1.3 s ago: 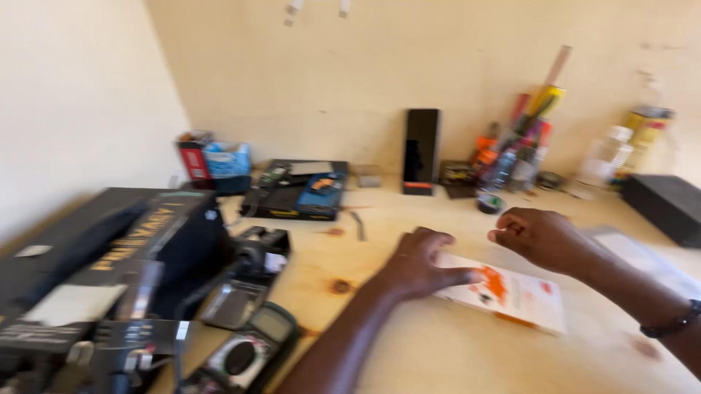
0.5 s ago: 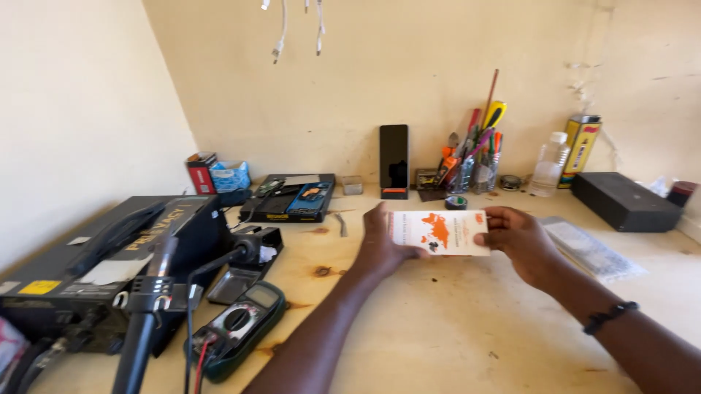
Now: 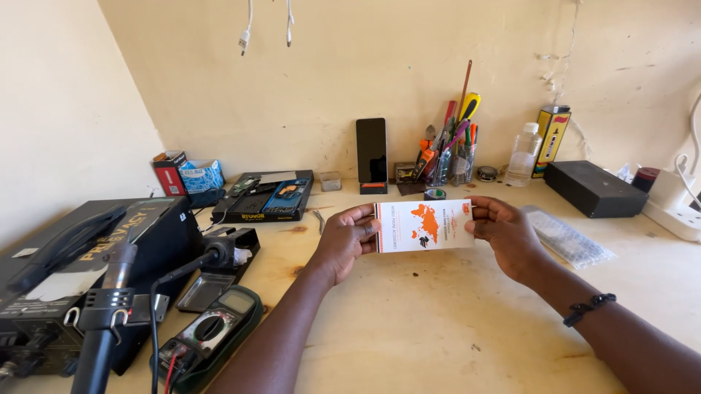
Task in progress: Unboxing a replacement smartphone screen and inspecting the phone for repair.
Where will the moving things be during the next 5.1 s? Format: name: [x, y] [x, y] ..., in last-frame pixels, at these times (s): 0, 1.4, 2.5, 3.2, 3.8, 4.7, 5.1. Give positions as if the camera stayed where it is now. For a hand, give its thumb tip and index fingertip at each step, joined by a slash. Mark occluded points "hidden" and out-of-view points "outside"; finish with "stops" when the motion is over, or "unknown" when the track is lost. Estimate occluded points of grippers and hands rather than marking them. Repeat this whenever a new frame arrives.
white and orange screen box: [424, 225] [413, 216] [406, 213] [407, 218] [404, 217] [404, 223] [400, 225]
left hand: [380, 223]/[378, 206] [355, 208]/[366, 200] [371, 215]/[358, 197] [374, 221]/[361, 199] [368, 222]/[358, 202] [371, 221]/[371, 216] [373, 218]/[376, 216]
right hand: [465, 227]/[466, 200] [460, 217]/[461, 203] [456, 229]/[444, 213] [458, 231]/[444, 213] [454, 224]/[439, 207] [435, 230]/[424, 204] [429, 233]/[419, 205]

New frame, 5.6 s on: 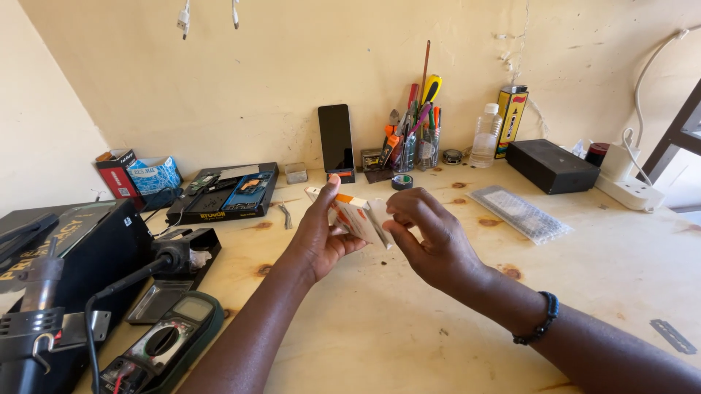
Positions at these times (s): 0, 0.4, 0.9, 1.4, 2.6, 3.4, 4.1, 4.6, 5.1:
white and orange screen box: [350, 214] [346, 209] [343, 204] [340, 203] [330, 210] [330, 208] [322, 206] stops
dark metal tweezers: hidden hidden hidden hidden hidden [409, 163] [409, 231] [370, 218] [371, 219]
left hand: [335, 178]/[341, 197] [324, 177]/[337, 197] [321, 176]/[336, 195] [317, 176]/[331, 195] [306, 181]/[324, 201] [303, 180]/[328, 199] [289, 180]/[320, 209] [292, 182]/[317, 204] [295, 181]/[317, 203]
right hand: [389, 222]/[385, 206] [389, 219]/[389, 221] [383, 233]/[376, 204] [385, 234]/[374, 219] [415, 134]/[411, 120] [419, 136]/[415, 137] [420, 233]/[413, 230] [395, 225]/[387, 223] [399, 232]/[389, 229]

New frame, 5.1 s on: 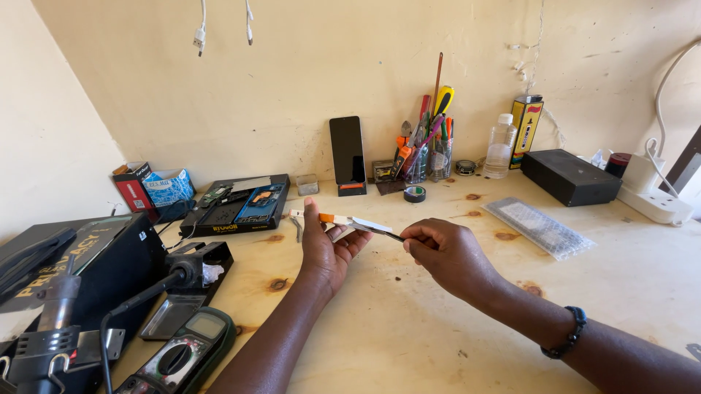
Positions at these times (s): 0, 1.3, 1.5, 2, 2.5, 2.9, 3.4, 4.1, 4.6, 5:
left hand: [307, 195]/[329, 215] [312, 196]/[334, 213] [314, 197]/[336, 214] [315, 197]/[337, 214] [320, 199]/[341, 218] [321, 196]/[342, 222] [322, 196]/[342, 225] [312, 193]/[334, 221] [310, 189]/[333, 218] [305, 191]/[329, 216]

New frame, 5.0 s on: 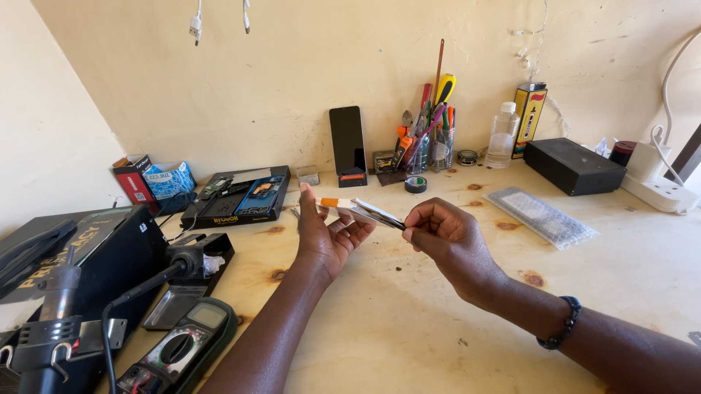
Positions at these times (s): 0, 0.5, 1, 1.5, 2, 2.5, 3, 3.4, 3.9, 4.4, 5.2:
white and orange screen box: [335, 206] [331, 204] [320, 203] [320, 204] [327, 211] [331, 214] [332, 214] [330, 214] [320, 206] [340, 210] [317, 203]
dark metal tweezers: [390, 221] [391, 219] [400, 218] [440, 208] [432, 209] [433, 119] [418, 118] [416, 111] hidden hidden hidden
replacement screen in printed bubble pouch: hidden [366, 214] [368, 214] [370, 216] [380, 228] [380, 233] [379, 232] [377, 231] [368, 215] [393, 223] [380, 226]
left hand: [304, 183]/[329, 208] [302, 181]/[326, 206] [288, 183]/[313, 207] [283, 183]/[303, 203] [290, 183]/[309, 203] [296, 183]/[314, 204] [297, 184]/[316, 203] [296, 183]/[316, 203] [284, 182]/[302, 202] [306, 176]/[303, 205] [285, 170]/[274, 198]
right hand: [406, 236]/[407, 227] [406, 235]/[408, 226] [412, 233]/[412, 223] [422, 220]/[434, 218] [446, 219]/[440, 211] [444, 125]/[437, 121] [429, 116]/[423, 115] [426, 104]/[423, 91] [412, 203]/[399, 192] [399, 231]/[402, 225] [404, 235]/[395, 223]

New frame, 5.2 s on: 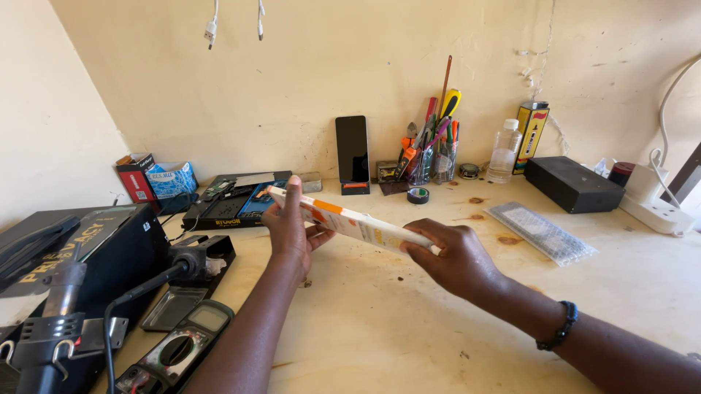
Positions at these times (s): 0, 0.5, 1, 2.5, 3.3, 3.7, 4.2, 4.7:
white and orange screen box: [323, 210] [302, 206] [361, 228] [535, 163] [321, 194] [129, 197] [74, 245] [74, 245]
replacement screen in printed bubble pouch: [389, 235] [426, 206] [401, 235] [392, 246] stops
left hand: [294, 176]/[280, 203] [262, 179]/[276, 198] [334, 198]/[340, 199] [355, 216]/[357, 212] [374, 232]/[373, 231] [383, 245]/[380, 234] [384, 239]/[381, 235] [344, 227]/[344, 226]
right hand: [410, 244]/[402, 233] [453, 213]/[445, 203] [405, 260]/[397, 247] [551, 176]/[550, 166] [363, 193]/[361, 190] [199, 168]/[189, 165] [161, 215]/[120, 191] [428, 226]/[419, 211]

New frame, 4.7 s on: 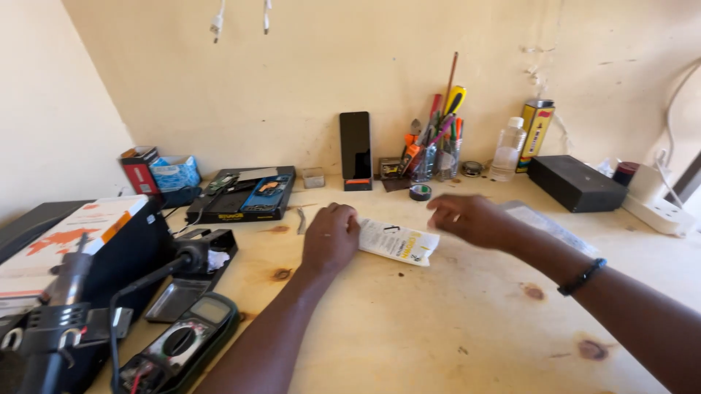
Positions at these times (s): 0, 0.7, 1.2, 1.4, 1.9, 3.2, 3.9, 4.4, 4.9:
replacement screen in printed bubble pouch: [392, 242] [415, 235] [418, 232] [410, 232] [415, 239] [411, 236] [420, 251] [423, 258] [418, 263]
left hand: [352, 221]/[352, 220] [409, 265]/[403, 210] [409, 261]/[418, 209] [405, 254]/[413, 213] [418, 266]/[404, 215] [410, 226]/[404, 204] [418, 228]/[421, 212] [426, 237]/[426, 222] [415, 229]/[419, 224]
right hand: [436, 222]/[426, 206] [426, 259]/[424, 221] [434, 238]/[428, 216] [431, 237]/[426, 217] [411, 257]/[416, 226] [436, 226]/[434, 201] [428, 234]/[423, 213] [425, 239]/[423, 235] [425, 240]/[421, 234]

